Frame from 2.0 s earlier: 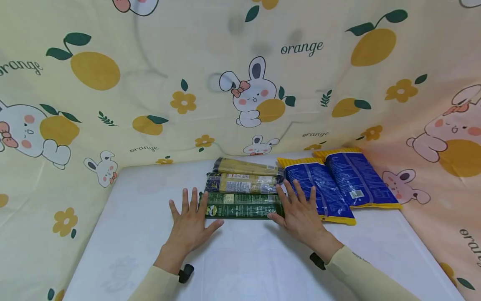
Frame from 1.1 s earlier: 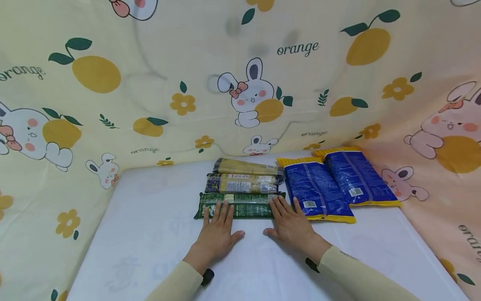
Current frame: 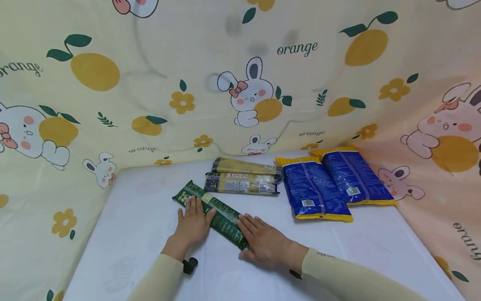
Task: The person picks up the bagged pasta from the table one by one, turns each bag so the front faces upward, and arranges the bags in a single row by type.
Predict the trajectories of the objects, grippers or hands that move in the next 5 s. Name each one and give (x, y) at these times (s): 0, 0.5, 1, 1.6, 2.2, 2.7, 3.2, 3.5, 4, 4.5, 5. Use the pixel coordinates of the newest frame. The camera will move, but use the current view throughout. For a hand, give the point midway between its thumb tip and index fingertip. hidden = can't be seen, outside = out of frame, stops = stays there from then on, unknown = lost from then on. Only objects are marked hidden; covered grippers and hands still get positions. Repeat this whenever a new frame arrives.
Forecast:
green and red spaghetti bag: (215, 215) (204, 220) (201, 221) (202, 221) (202, 221) (203, 218) (202, 217) (204, 215) (216, 211) (223, 210) (222, 207)
left hand: (210, 203) (211, 201) (209, 201) (205, 179) (201, 178) (200, 166) (198, 165) (198, 163) (201, 161) (204, 164) (208, 164)
right hand: (243, 237) (224, 248) (225, 245) (226, 247) (228, 247) (228, 246) (227, 247) (231, 244) (246, 237) (254, 236) (244, 244)

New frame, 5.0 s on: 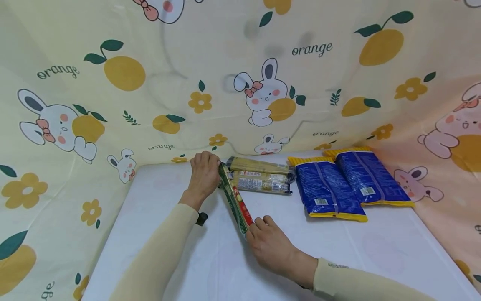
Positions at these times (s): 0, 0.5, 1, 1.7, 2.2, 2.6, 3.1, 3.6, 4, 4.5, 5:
green and red spaghetti bag: (236, 203) (238, 209) (237, 212) (239, 214) (239, 215) (242, 214) (240, 214) (238, 216) (234, 219) (228, 223) (229, 227)
left hand: (223, 162) (224, 163) (224, 164) (227, 165) (228, 166) (233, 168) (232, 171) (230, 175) (225, 177) (215, 184) (231, 196)
right hand: (257, 239) (249, 245) (246, 249) (243, 252) (244, 253) (246, 253) (243, 252) (241, 253) (236, 258) (232, 261) (240, 239)

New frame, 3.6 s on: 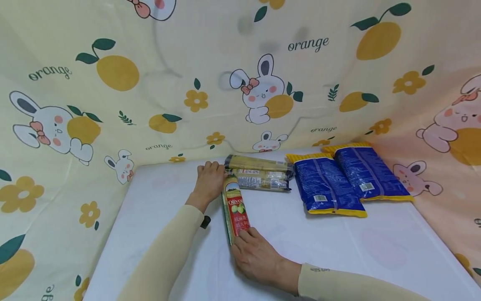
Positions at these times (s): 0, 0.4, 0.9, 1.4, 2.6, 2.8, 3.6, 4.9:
green and red spaghetti bag: (237, 215) (233, 218) (227, 222) (227, 226) (217, 226) (201, 224) (155, 212) (156, 213)
clear spaghetti bag with dark ends and gold label: (256, 179) (256, 179) (256, 179) (256, 179) (252, 179) (251, 179) (249, 182) (238, 210)
left hand: (229, 173) (224, 175) (214, 183) (230, 194) (237, 215) (219, 214) (169, 211) (223, 197)
right hand: (241, 252) (235, 257) (231, 260) (239, 238) (272, 182) (271, 183) (269, 188) (253, 224)

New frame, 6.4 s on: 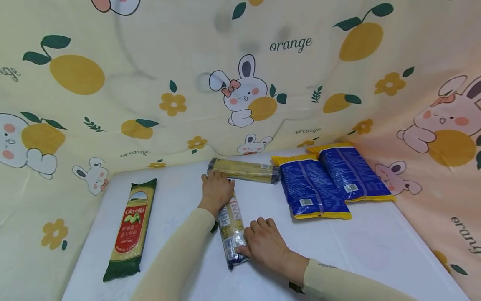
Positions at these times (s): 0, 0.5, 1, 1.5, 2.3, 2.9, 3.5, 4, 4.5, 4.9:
clear spaghetti bag with dark ends and gold label: (229, 220) (228, 215) (226, 203) (233, 195) (231, 194) (226, 196) (220, 207) (219, 215) stops
left hand: (233, 180) (229, 168) (222, 160) (237, 154) (232, 154) (225, 155) (212, 166) (214, 172) (220, 172) (237, 203)
right hand: (248, 244) (248, 243) (247, 234) (248, 223) (251, 219) (239, 224) (237, 235) (235, 241) (237, 237) (258, 201)

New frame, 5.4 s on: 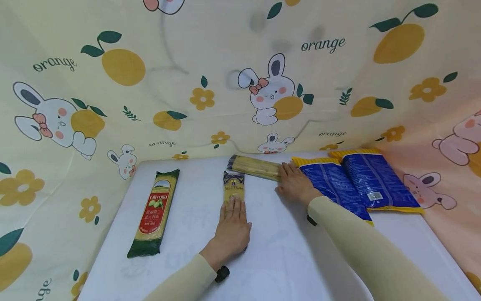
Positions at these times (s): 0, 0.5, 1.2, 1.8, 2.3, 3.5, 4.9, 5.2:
clear spaghetti bag with dark ends and gold label: (234, 209) (202, 209) (183, 209) stops
clear La Sicilia spaghetti bag with navy label: (262, 169) (262, 170) (258, 175) (253, 189) (251, 204) (253, 213) (252, 198) (253, 198)
left hand: (251, 212) (218, 211) (200, 211) (201, 211) (200, 212) (255, 176) (247, 152) (250, 153)
right hand: (282, 177) (280, 185) (277, 188) (266, 209) (259, 224) (260, 233) (271, 224) (270, 225)

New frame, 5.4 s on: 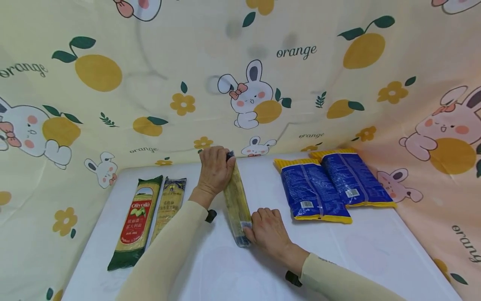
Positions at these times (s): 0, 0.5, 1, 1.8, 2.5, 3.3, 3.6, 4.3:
clear La Sicilia spaghetti bag with navy label: (237, 201) (243, 193) (236, 199) (233, 204) (225, 213) (226, 219) (225, 218) (207, 215)
left hand: (236, 154) (241, 152) (232, 155) (225, 159) (217, 169) (227, 190) (245, 209) (223, 210)
right hand: (256, 225) (257, 222) (255, 221) (252, 223) (241, 229) (258, 212) (293, 185) (307, 180)

